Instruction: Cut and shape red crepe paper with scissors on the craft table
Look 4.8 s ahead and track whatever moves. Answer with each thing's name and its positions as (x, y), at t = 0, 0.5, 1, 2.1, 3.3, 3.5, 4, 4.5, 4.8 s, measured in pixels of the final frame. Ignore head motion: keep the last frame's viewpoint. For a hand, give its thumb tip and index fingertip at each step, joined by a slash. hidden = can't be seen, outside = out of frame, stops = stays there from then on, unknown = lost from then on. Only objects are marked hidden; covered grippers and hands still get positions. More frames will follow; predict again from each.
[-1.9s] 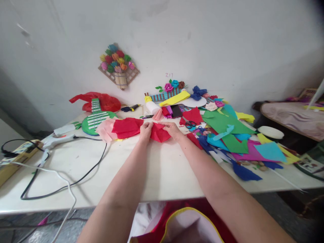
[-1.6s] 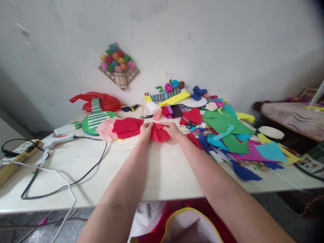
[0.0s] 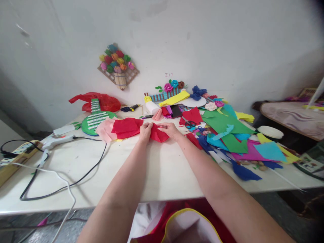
right hand: (158, 129)/(156, 125) (159, 127)/(161, 129) (159, 127)/(160, 129) (160, 128)/(164, 129) stops

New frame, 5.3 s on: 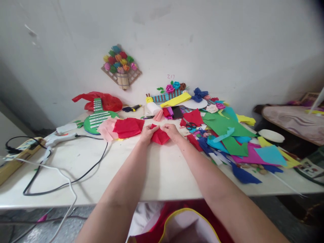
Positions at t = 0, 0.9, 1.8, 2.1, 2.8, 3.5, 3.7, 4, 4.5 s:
red crepe paper piece: (160, 136) (160, 136) (160, 136) (160, 136) (159, 135) (155, 128) (151, 127) (152, 126) (156, 132)
left hand: (159, 127)/(158, 128) (158, 124)/(155, 130) (156, 124)/(153, 131) (154, 123)/(154, 129) (154, 124)/(152, 130) (143, 121)/(143, 130) (140, 121)/(141, 129) (140, 123)/(142, 130) unknown
right hand: (161, 128)/(163, 131) (160, 128)/(161, 130) (160, 128)/(165, 131) (160, 128)/(164, 131) (161, 127)/(164, 130) (166, 121)/(159, 129) (161, 126)/(155, 130) (153, 130)/(153, 131) (161, 132)/(160, 133)

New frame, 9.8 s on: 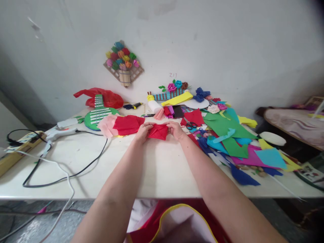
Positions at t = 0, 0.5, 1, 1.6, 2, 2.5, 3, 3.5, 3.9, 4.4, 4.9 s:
left hand: (154, 127)/(155, 125) (153, 127)/(154, 124) (154, 124)/(155, 125) (156, 127)/(155, 123) (158, 128)/(157, 124) (158, 128)/(157, 123) (160, 127)/(155, 117) (159, 128)/(153, 118) (156, 125)/(151, 118) (157, 125)/(153, 118) (161, 128)/(156, 119)
right hand: (168, 126)/(164, 125) (167, 127)/(163, 125) (163, 126)/(163, 126) (160, 128)/(162, 128) (160, 128)/(161, 123) (160, 125)/(161, 126) (161, 125)/(165, 129) (163, 121)/(165, 128) (158, 127)/(162, 131) (158, 126)/(162, 130) (161, 123)/(164, 128)

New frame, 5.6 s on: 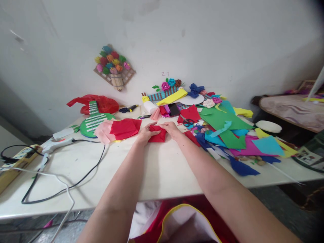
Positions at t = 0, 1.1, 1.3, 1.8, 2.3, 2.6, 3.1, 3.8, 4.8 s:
left hand: (160, 132)/(157, 122) (160, 133)/(158, 123) (161, 135)/(160, 124) (163, 136)/(162, 125) (163, 138)/(163, 126) (163, 138)/(163, 127) (163, 139)/(163, 126) (158, 130)/(154, 120) (157, 129)/(151, 121)

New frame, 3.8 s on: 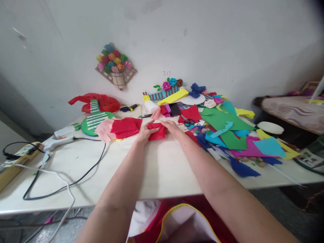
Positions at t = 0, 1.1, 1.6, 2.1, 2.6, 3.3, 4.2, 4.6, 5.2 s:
left hand: (159, 129)/(154, 120) (158, 128)/(152, 120) (156, 131)/(153, 124) (152, 128)/(153, 123) (153, 131)/(157, 127) (153, 131)/(157, 126) (158, 134)/(158, 128) stops

